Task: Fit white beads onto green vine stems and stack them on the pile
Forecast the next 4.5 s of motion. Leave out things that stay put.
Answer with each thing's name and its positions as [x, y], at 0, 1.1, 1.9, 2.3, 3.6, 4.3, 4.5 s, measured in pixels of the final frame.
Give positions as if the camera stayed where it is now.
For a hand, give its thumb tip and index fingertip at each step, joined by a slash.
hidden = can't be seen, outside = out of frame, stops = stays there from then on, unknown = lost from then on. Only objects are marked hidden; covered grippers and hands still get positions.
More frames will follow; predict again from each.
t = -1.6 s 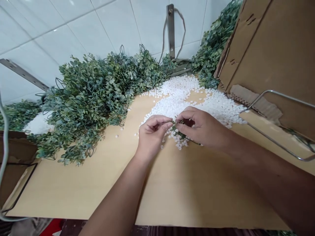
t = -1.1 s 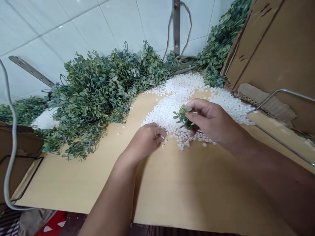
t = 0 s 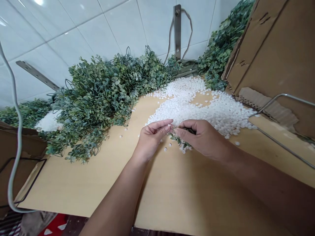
green leafy vine sprig: [181, 137] [182, 132] [183, 132] [183, 132] [186, 131] [178, 129] [179, 128]
left hand: [175, 127]/[172, 122] [179, 131]/[173, 127] [180, 132]/[175, 130] [176, 131]/[175, 128] [171, 122]/[170, 119] [169, 123]/[165, 120] [172, 125]/[171, 119]
right hand: [174, 131]/[181, 141] [179, 130]/[179, 137] [181, 132]/[181, 138] [179, 131]/[179, 138] [180, 118]/[180, 122] [178, 126]/[179, 114] [178, 129]/[175, 111]

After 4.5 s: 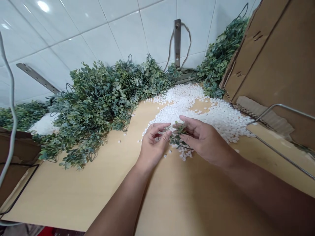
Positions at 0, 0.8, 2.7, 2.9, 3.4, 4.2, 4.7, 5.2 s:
green leafy vine sprig: [179, 135] [179, 146] [173, 141] [181, 151] [181, 146] [184, 147] [185, 147] [181, 147]
left hand: [173, 132]/[171, 126] [174, 136]/[171, 132] [169, 132]/[164, 124] [176, 139]/[174, 131] [173, 136]/[176, 135] [166, 149]/[173, 154] [170, 149]/[175, 154] [178, 139]/[170, 137]
right hand: [178, 136]/[175, 118] [174, 133]/[174, 136] unknown

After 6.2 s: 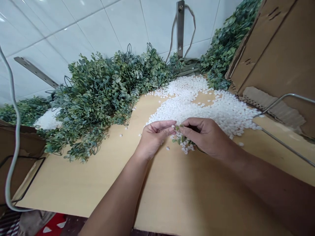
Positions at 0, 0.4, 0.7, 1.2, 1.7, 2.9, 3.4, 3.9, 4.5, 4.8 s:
green leafy vine sprig: [184, 138] [182, 137] [182, 136] [182, 136] [183, 136] [190, 130] [187, 141] [189, 148] [203, 152] [202, 155]
left hand: [179, 129]/[176, 123] [181, 129]/[176, 124] [180, 129]/[175, 124] [180, 129]/[176, 124] [180, 129]/[177, 125] [177, 130]/[178, 128] [180, 132]/[180, 130] [177, 128]/[173, 125] [168, 150]/[170, 150] [167, 147]/[174, 150]
right hand: [180, 128]/[181, 136] [180, 129]/[180, 137] [181, 128]/[181, 136] [183, 129]/[182, 137] [183, 130]/[182, 137] [184, 116]/[185, 121] [176, 127]/[180, 127] [177, 137]/[173, 134] [180, 130]/[182, 139] [181, 134]/[187, 144]

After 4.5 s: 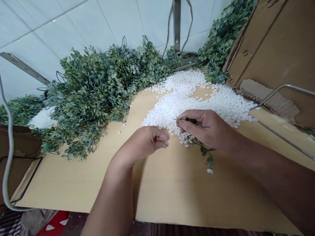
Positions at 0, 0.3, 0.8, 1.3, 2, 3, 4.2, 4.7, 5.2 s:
green leafy vine sprig: [201, 144] [200, 148] [198, 150] [198, 148] [199, 148] [198, 149] [196, 144] stops
left hand: [167, 145]/[169, 145] [165, 142]/[173, 144] [179, 129]/[175, 124] [176, 123]/[171, 123] [175, 122]/[173, 121] stops
right hand: [179, 124]/[180, 132] [179, 128]/[185, 137] [175, 131]/[178, 139] [176, 128]/[179, 136] [177, 128]/[179, 135] [178, 128]/[186, 135] [179, 125]/[181, 133] stops

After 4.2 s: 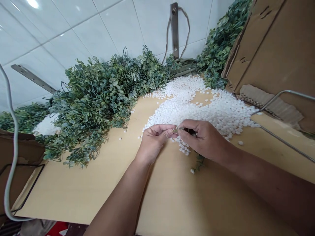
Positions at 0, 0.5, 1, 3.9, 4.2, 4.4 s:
green leafy vine sprig: hidden hidden hidden [122, 115] [121, 114] [116, 106]
left hand: [179, 130]/[175, 128] [175, 128]/[173, 126] [177, 129]/[174, 127] [164, 126]/[166, 120] unknown
right hand: [179, 132]/[181, 140] [178, 131]/[179, 140] [178, 132]/[180, 140] [126, 115]/[126, 116] [123, 113]/[126, 117] [115, 100]/[120, 106]

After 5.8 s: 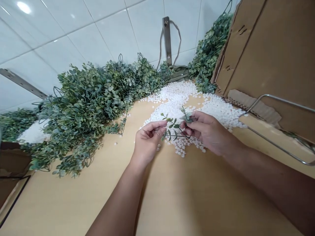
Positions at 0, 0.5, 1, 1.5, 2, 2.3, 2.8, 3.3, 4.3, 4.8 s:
green leafy vine sprig: [176, 126] [182, 126] [192, 125] [189, 143] [176, 168] [175, 154] [175, 149] stops
left hand: [168, 129]/[166, 123] [168, 130]/[167, 127] [155, 134]/[156, 132] [155, 141]/[160, 141] [156, 129]/[157, 134] [165, 130]/[167, 131] [176, 137]/[174, 133] [173, 138]/[174, 134] [173, 138]/[176, 138] [178, 138]/[176, 136]
right hand: [184, 125]/[186, 123] [188, 112]/[190, 119] [197, 109]/[194, 110] [187, 121]/[192, 131] [169, 154]/[172, 160] [171, 140]/[172, 149] [172, 139]/[178, 148] [173, 140]/[183, 148] [175, 140]/[178, 149] [174, 138]/[178, 149]

